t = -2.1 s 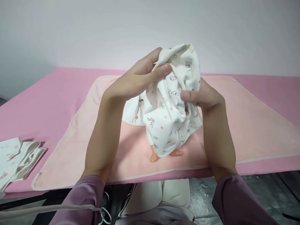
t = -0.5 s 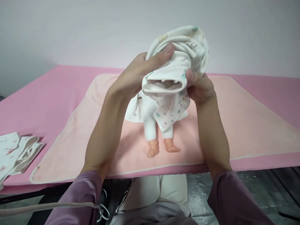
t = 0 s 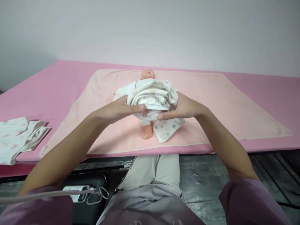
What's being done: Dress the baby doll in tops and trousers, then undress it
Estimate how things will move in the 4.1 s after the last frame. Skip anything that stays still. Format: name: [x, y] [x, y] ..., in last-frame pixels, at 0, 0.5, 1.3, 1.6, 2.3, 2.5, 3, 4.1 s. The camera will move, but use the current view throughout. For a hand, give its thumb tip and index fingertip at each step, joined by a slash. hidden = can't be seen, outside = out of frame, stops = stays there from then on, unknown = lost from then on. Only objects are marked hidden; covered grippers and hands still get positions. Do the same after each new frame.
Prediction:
white patterned baby trousers: [154, 101] [150, 132] [152, 123] [158, 122] [159, 123] [159, 121] stops
left hand: [149, 109]/[149, 110] [150, 141]/[149, 128] [139, 123]/[137, 120] [159, 118]/[154, 115] [159, 114]/[160, 117] [155, 124]/[154, 124] [156, 122]/[154, 123] [157, 126]/[155, 122]
right hand: [157, 121]/[151, 100] [154, 134]/[152, 131] [154, 123]/[157, 120] [160, 119]/[159, 114] [164, 127]/[158, 127] [164, 112]/[155, 116] [163, 110]/[158, 116] [163, 116]/[159, 121]

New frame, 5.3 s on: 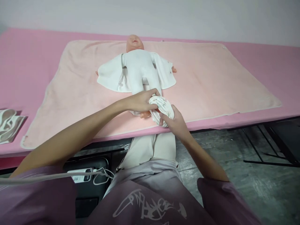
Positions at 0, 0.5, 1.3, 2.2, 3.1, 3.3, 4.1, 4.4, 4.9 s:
white patterned baby trousers: [160, 108] [163, 109] [152, 99] [144, 98] [139, 88] [139, 90] [138, 84] [138, 82] [136, 75]
left hand: [157, 108]/[159, 101] [159, 111]/[159, 101] [151, 107]/[143, 99] [132, 77]/[133, 88] [132, 61]/[123, 69] [127, 58]/[127, 73] [126, 52]/[126, 66] [129, 47]/[124, 56] [123, 100]/[121, 97]
right hand: [161, 113]/[163, 109] [168, 110]/[171, 107] [158, 94]/[161, 94] [150, 78]/[160, 88] [137, 63]/[150, 67] unknown

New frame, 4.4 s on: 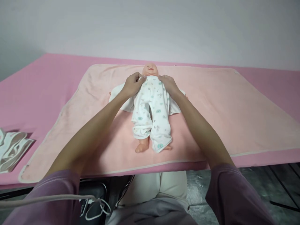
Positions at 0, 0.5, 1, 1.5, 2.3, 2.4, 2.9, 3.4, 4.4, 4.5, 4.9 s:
white patterned baby trousers: [152, 106] [154, 106] [152, 115] [153, 124] [154, 123] [154, 124] [155, 119] [157, 123] [153, 118] stops
left hand: [147, 76]/[141, 83] [137, 129]/[134, 124] [137, 139]/[132, 133] [134, 160]/[133, 148] [134, 156]/[139, 146] [132, 158]/[139, 148] [161, 151]/[157, 145] [159, 152]/[159, 152] [140, 92]/[140, 87] [145, 85]/[142, 83] [139, 89]/[138, 88]
right hand: [154, 76]/[161, 83] [151, 138]/[150, 135] [149, 143]/[152, 139] [154, 154]/[152, 151] [155, 152]/[151, 152] [156, 155]/[154, 153] [169, 152]/[169, 142] [178, 152]/[181, 152] [168, 92]/[168, 88] [160, 88]/[164, 85] [162, 87]/[165, 89]

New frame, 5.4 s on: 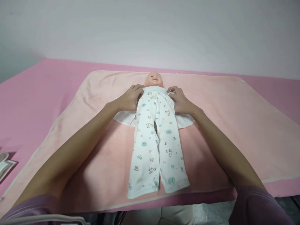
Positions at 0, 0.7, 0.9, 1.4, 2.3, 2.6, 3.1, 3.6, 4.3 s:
white patterned baby trousers: [156, 134] [156, 133] [156, 128] [158, 131] [158, 131] [159, 136] [166, 158] [162, 173] [162, 173]
left hand: [143, 108]/[141, 99] [141, 97]/[143, 96] [146, 91]/[143, 92] [136, 133]/[137, 127] [140, 134]/[137, 136] [148, 140]/[145, 137] [155, 173]/[156, 150] [139, 192]/[141, 157] [120, 109]/[116, 112]
right hand: [165, 109]/[167, 103] [170, 97]/[169, 96] [167, 91]/[169, 92] [178, 133]/[177, 132] [177, 131]/[179, 135] [172, 146]/[172, 141] [182, 162]/[174, 149] [185, 184]/[180, 160] [185, 113]/[188, 115]

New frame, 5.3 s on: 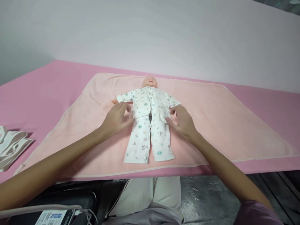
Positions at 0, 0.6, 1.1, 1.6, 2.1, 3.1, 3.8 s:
left hand: [134, 115]/[130, 114] [151, 91]/[146, 92] [151, 99]/[147, 99] [150, 102]/[147, 104] [151, 102]/[149, 103] [149, 103]/[148, 105] [150, 104]/[147, 105]
right hand: [166, 116]/[172, 115] [155, 87]/[159, 91] [149, 106]/[156, 103] [154, 99]/[161, 103] [155, 99]/[156, 101] [151, 102]/[152, 101] [150, 104]/[152, 104]

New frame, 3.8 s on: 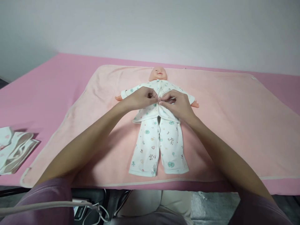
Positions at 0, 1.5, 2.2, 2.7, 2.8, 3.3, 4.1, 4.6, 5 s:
left hand: [159, 102]/[155, 104] [160, 100]/[155, 98] [157, 95]/[155, 94] unknown
right hand: [159, 103]/[161, 103] [161, 116]/[160, 112] [164, 91]/[160, 88] [160, 92]/[162, 88] [160, 91]/[162, 87] [160, 93]/[164, 88] [160, 86]/[163, 92] [164, 85]/[164, 81] [159, 78]/[162, 81]

